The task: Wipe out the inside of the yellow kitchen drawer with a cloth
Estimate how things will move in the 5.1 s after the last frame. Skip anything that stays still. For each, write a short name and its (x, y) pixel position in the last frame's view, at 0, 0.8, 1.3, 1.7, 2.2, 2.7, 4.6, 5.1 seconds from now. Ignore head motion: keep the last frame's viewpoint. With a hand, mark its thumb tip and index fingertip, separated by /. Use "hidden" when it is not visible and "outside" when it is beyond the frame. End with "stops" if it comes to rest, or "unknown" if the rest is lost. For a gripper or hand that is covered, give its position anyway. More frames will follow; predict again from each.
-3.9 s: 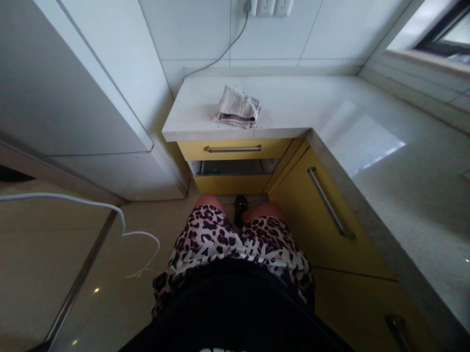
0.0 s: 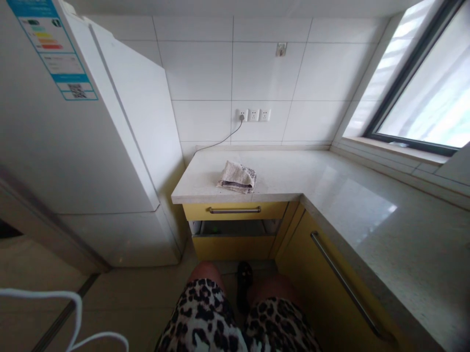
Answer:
beige and brown patterned cloth: (237, 177) (237, 177) (237, 177) (237, 177) (235, 176) (256, 172) (262, 179) (262, 181)

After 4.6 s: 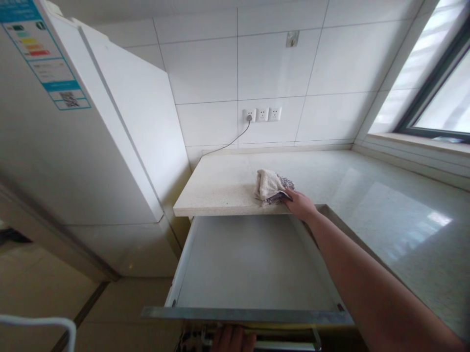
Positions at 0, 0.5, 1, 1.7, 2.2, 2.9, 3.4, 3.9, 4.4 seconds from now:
beige and brown patterned cloth: (273, 187) (274, 189) (271, 202) (254, 256) (235, 248) (230, 255) (254, 242) (274, 267) (273, 278)
right hand: (281, 197)/(281, 189) (284, 198)/(283, 192) (288, 206)/(284, 200) (243, 252)/(245, 229) (227, 251)/(224, 232) (233, 282)/(231, 240) (263, 245)/(264, 242) (263, 246)/(272, 239) (262, 277)/(253, 252)

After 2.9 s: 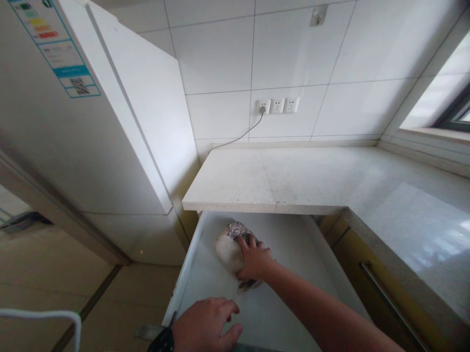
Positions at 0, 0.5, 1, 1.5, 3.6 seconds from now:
beige and brown patterned cloth: (238, 252) (265, 243) (287, 272) (284, 282) (278, 283)
left hand: (237, 330)/(238, 317) (240, 328)/(241, 319) (240, 325)/(240, 319) (241, 327)/(240, 320) (253, 311)/(250, 310)
right hand: (240, 280)/(239, 237) (275, 247)/(276, 243) (276, 249)/(285, 241) (273, 280)/(262, 252) (293, 229)/(289, 239)

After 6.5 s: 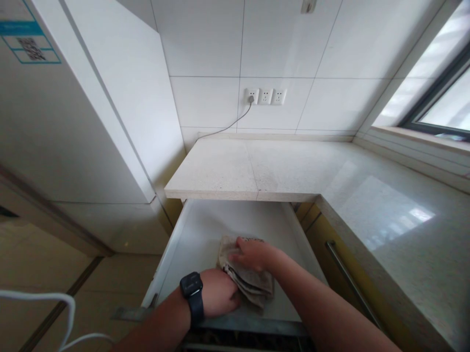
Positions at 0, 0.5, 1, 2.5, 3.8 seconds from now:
beige and brown patterned cloth: (246, 271) (254, 234) (245, 219) (270, 228) (239, 231)
left hand: (240, 299)/(238, 295) (245, 319)/(240, 302) (237, 317)/(242, 307) (249, 321)/(242, 309) (184, 204)/(194, 209)
right hand: (230, 259)/(237, 248) (236, 241)/(248, 222) (235, 220)/(242, 203) (266, 233)/(260, 216) (241, 245)/(231, 224)

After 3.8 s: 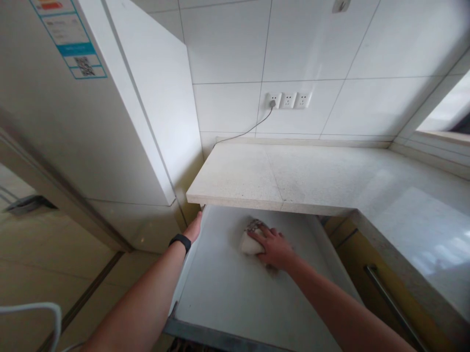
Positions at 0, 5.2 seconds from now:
beige and brown patterned cloth: (259, 242) (276, 232)
right hand: (261, 258)/(250, 234) (271, 233)/(273, 219)

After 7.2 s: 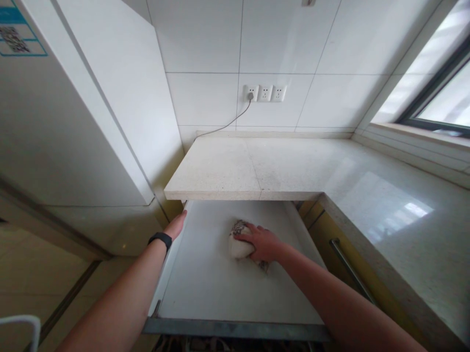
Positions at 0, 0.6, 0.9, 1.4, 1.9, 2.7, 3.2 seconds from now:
beige and brown patterned cloth: (247, 243) (243, 251) (247, 250) (272, 230) (256, 235) (262, 232) (249, 236)
right hand: (252, 259)/(237, 237) (248, 267)/(232, 245) (253, 267)/(236, 244) (271, 235)/(266, 217) (258, 247)/(249, 226) (264, 239)/(256, 219) (250, 250)/(240, 228)

